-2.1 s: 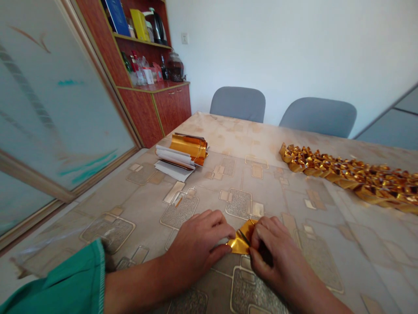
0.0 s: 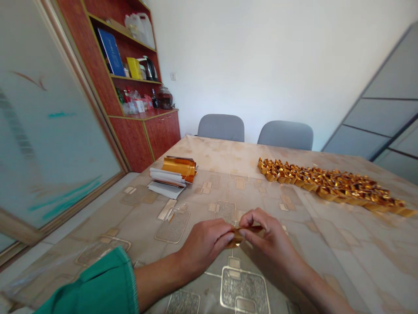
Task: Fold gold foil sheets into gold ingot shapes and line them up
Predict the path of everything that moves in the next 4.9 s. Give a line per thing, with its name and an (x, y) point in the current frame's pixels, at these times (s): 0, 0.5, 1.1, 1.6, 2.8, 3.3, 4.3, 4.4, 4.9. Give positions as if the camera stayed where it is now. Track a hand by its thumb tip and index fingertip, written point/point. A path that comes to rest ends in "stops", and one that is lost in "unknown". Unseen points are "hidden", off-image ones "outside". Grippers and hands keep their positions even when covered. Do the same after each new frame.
gold foil sheet: (237, 235) (237, 241) (233, 221) (232, 220) (236, 215) (242, 231) (244, 258) (245, 259) (243, 249)
left hand: (235, 236)/(232, 243) (235, 234)/(231, 246) (223, 212)/(225, 226) (224, 211)/(227, 224) (232, 222)/(233, 224) (238, 237)/(236, 241) (241, 268)/(236, 267) (237, 264)/(236, 269) (232, 260)/(235, 267)
right hand: (241, 229)/(244, 234) (246, 230)/(248, 235) (227, 242)/(221, 233) (227, 239)/(221, 230) (244, 228)/(241, 236) (251, 223)/(250, 224) (260, 269)/(255, 275) (258, 274)/(253, 276) (252, 246)/(252, 254)

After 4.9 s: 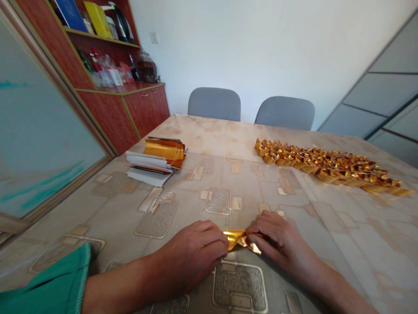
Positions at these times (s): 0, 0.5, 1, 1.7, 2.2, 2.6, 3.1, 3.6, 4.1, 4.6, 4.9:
gold foil sheet: (238, 240) (238, 238) (238, 239) (239, 239) (237, 238) (235, 236) (234, 237) (243, 232) (245, 211) (247, 217) (247, 220)
left hand: (226, 255)/(229, 260) (221, 259)/(240, 250) (225, 258)/(240, 252) (223, 263)/(238, 252) (220, 256)/(240, 256) (216, 264)/(241, 251) (235, 239)/(230, 231) (241, 233)/(235, 240) (233, 211)/(230, 220) (243, 235)/(242, 224) (245, 237)/(241, 227)
right hand: (248, 236)/(247, 244) (246, 231)/(249, 239) (246, 231)/(249, 240) (245, 228)/(250, 237) (240, 232)/(247, 239) (236, 236)/(245, 238) (244, 231)/(243, 236) (245, 230)/(248, 239) (286, 202)/(268, 205) (258, 212)/(255, 214) (257, 215)/(255, 217)

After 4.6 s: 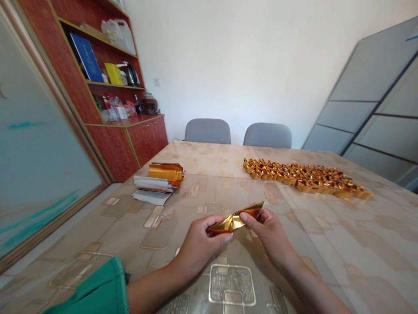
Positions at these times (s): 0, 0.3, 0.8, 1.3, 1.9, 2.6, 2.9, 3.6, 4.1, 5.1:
gold foil sheet: (234, 222) (234, 224) (230, 237) (225, 220) (218, 216) (223, 226) (221, 218) (224, 218) stops
left hand: (232, 237)/(231, 229) (233, 238)/(231, 232) (230, 231)/(229, 235) (225, 217)/(223, 219) (217, 214)/(210, 214) (225, 222)/(214, 221) (227, 224)/(217, 224) (228, 226)/(221, 226) (231, 227)/(226, 229) (230, 228)/(223, 232)
right hand: (240, 215)/(240, 219) (240, 218)/(241, 221) (237, 218)/(238, 214) (228, 229)/(236, 240) (237, 223)/(233, 208) (231, 243)/(215, 235) (229, 238)/(222, 238) (234, 224)/(237, 235) (231, 229)/(238, 240) (228, 232)/(234, 239)

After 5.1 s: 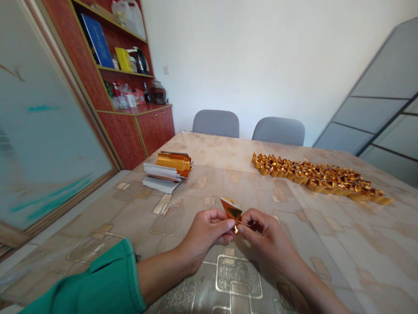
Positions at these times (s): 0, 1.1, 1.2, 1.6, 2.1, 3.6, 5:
left hand: (239, 222)/(231, 225) (236, 216)/(233, 214) (235, 214)/(234, 212) (236, 214)/(234, 213) (238, 216)/(236, 215) (237, 216)/(232, 215) (228, 209)/(225, 210)
right hand: (237, 225)/(242, 233) (236, 224)/(242, 228) (236, 225)/(242, 223) (238, 224)/(242, 222) (242, 220)/(247, 226) (234, 223)/(236, 232) (243, 225)/(234, 208)

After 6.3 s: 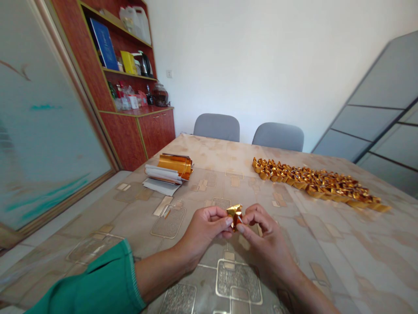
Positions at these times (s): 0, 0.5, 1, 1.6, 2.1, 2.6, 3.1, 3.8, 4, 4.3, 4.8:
left hand: (238, 220)/(230, 223) (241, 223)/(236, 228) (240, 219)/(232, 223) (240, 221)/(230, 223) (238, 220)/(230, 221) (237, 220)/(230, 221) (237, 222)/(229, 225) (241, 226)/(233, 225) (241, 228)/(236, 228) (240, 225)/(233, 225) (238, 223)/(230, 226)

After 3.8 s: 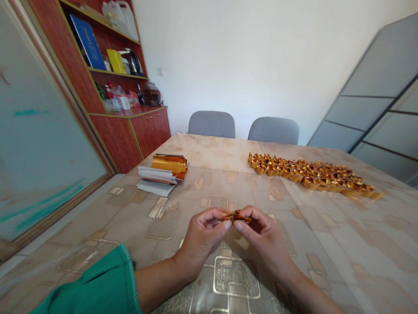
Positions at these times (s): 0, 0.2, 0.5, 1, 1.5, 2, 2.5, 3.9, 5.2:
gold foil sheet: (235, 217) (234, 218) (234, 216) (232, 216) (234, 215) (236, 214) (237, 234) (234, 219) (241, 236)
left hand: (235, 222)/(228, 223) (236, 224)/(230, 225) (235, 221)/(228, 222) (233, 220)/(225, 224) (233, 217)/(229, 217) (231, 214)/(226, 214) (239, 226)/(231, 232) (233, 217)/(228, 219) (235, 231)/(231, 231)
right hand: (236, 222)/(238, 224) (237, 222)/(239, 229) (235, 221)/(239, 227) (236, 218)/(238, 228) (234, 219)/(237, 227) (236, 218)/(238, 224) (236, 221)/(239, 230) (236, 222)/(237, 225) (246, 227)/(240, 230)

